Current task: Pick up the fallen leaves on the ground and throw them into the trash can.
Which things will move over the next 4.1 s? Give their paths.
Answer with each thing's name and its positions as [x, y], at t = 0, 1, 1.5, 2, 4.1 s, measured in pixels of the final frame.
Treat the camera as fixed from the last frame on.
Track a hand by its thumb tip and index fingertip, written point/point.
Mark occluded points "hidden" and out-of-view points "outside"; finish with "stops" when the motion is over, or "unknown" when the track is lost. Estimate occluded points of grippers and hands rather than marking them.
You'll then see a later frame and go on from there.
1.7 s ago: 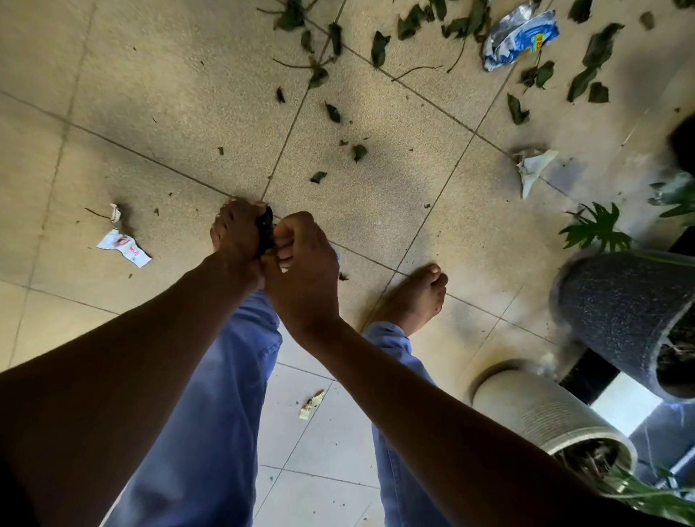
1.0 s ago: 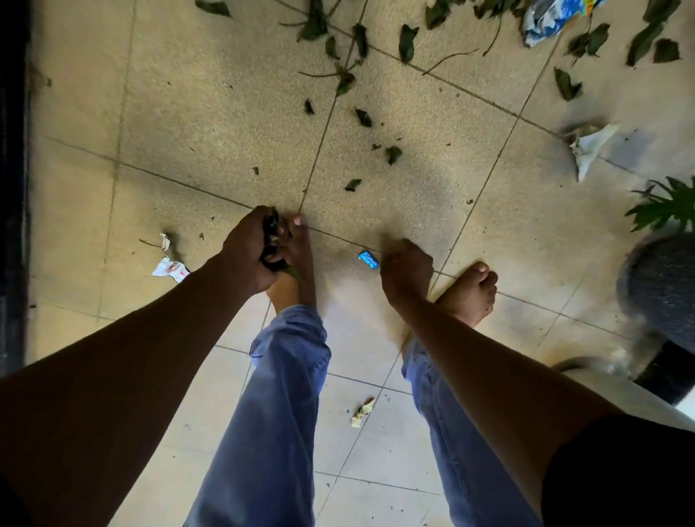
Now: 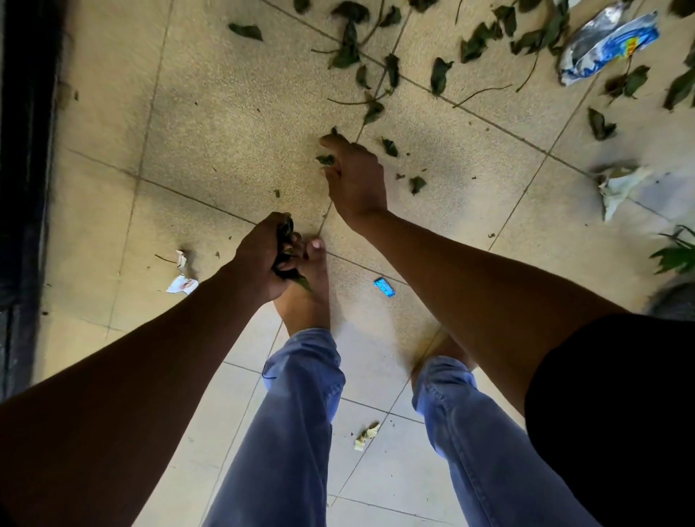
bunch of dark green leaves: [286, 248] [292, 244] [297, 249] [284, 243] [448, 215]
left hand: [292, 217]/[287, 231] [300, 211]/[294, 222] [305, 215]/[297, 228] [290, 209]/[284, 223] [449, 176]/[456, 189]
right hand: [328, 170]/[324, 142] [413, 157]/[421, 136] [416, 198]/[415, 181] [378, 126]/[373, 85] [516, 181]/[500, 177]

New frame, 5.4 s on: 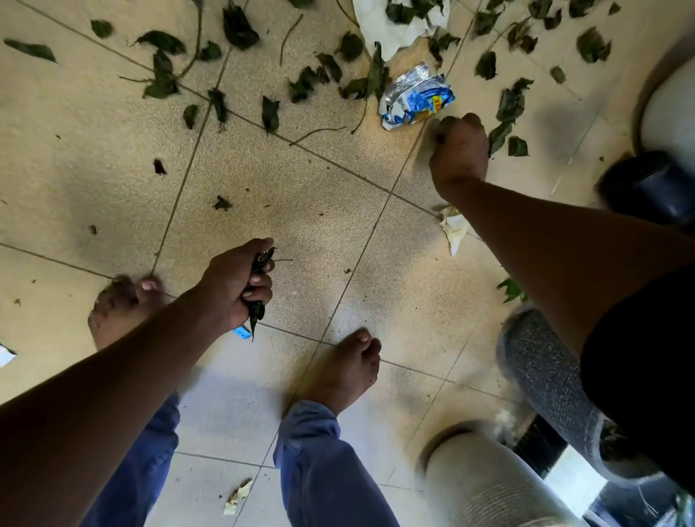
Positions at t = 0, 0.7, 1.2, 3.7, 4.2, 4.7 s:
bunch of dark green leaves: [257, 286] [263, 274] [262, 276] hidden hidden [29, 222]
left hand: [271, 243]/[263, 251] [280, 231]/[276, 237] [277, 233]/[270, 239] unknown
right hand: [448, 142]/[443, 129] [504, 126]/[526, 120] [495, 120]/[504, 111] unknown

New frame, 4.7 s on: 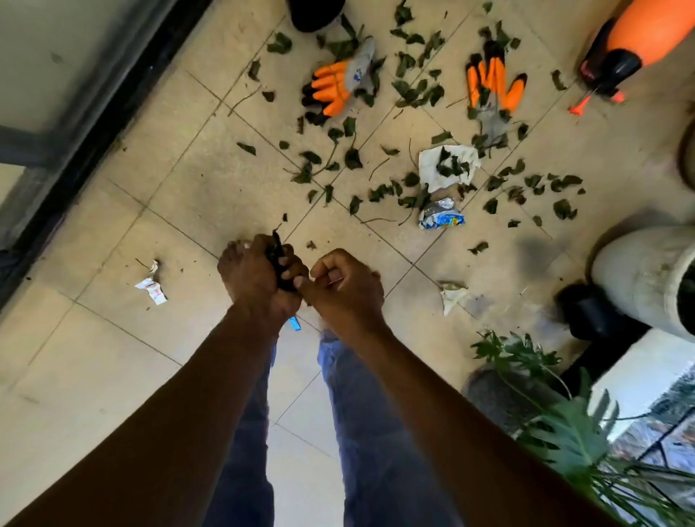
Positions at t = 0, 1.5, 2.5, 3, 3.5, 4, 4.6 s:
bunch of dark green leaves: [279, 263] [223, 233] [242, 224] [243, 220] [241, 219] [244, 220] [258, 221]
left hand: [274, 241]/[271, 254] [228, 215]/[225, 220] [247, 207]/[243, 208] [247, 204]/[243, 204] [246, 203]/[240, 203] [248, 204]/[243, 205] [268, 194]/[267, 208]
right hand: [291, 276]/[314, 273] [283, 232]/[287, 211] [312, 204]/[312, 201] [305, 204]/[304, 174] [292, 202]/[295, 170] [290, 198]/[286, 192] [269, 245]/[268, 242]

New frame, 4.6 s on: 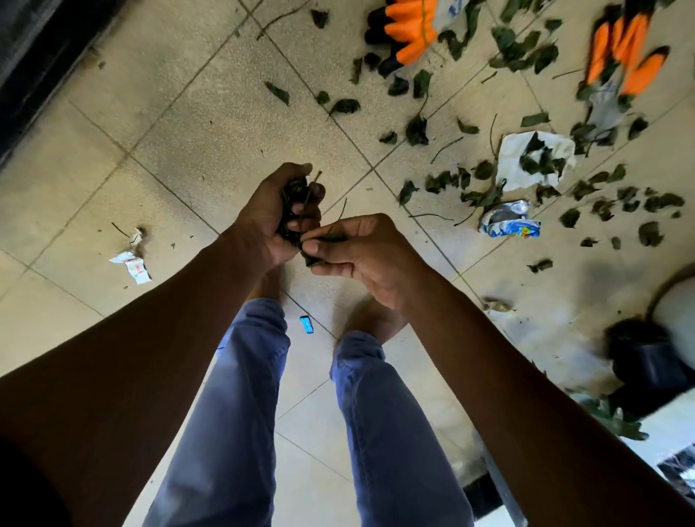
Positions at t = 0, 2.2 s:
bunch of dark green leaves: [294, 209] [386, 222]
left hand: [314, 170]/[312, 192] [414, 186]/[403, 204]
right hand: [312, 251]/[308, 244] [439, 256]/[435, 230]

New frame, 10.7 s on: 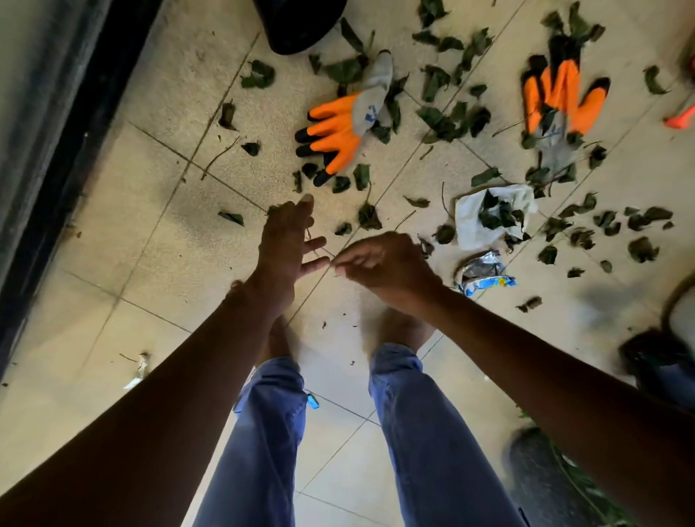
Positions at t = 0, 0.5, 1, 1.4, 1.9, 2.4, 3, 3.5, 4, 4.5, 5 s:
bunch of dark green leaves: [369, 215] [369, 215] [347, 212] [330, 210] [335, 220] [322, 221] [279, 283] [239, 290] [223, 306] [229, 306] [230, 297]
left hand: [308, 203]/[313, 211] [282, 249]/[299, 251] [272, 263]/[291, 267] [270, 272]/[288, 276] [271, 274]/[290, 277] [259, 269]/[287, 275] [265, 270]/[277, 270] [233, 272]/[226, 278] [219, 291]/[211, 297] [222, 291]/[216, 296] [219, 281]/[228, 287]
right hand: [340, 268]/[336, 261] [350, 237]/[367, 186] [316, 234]/[316, 162] [330, 228]/[327, 199] [325, 250]/[330, 193] [333, 236]/[325, 237] [255, 303]/[263, 272] [296, 264]/[291, 221] [296, 244]/[269, 219] [254, 252]/[251, 248] [217, 311]/[216, 312]

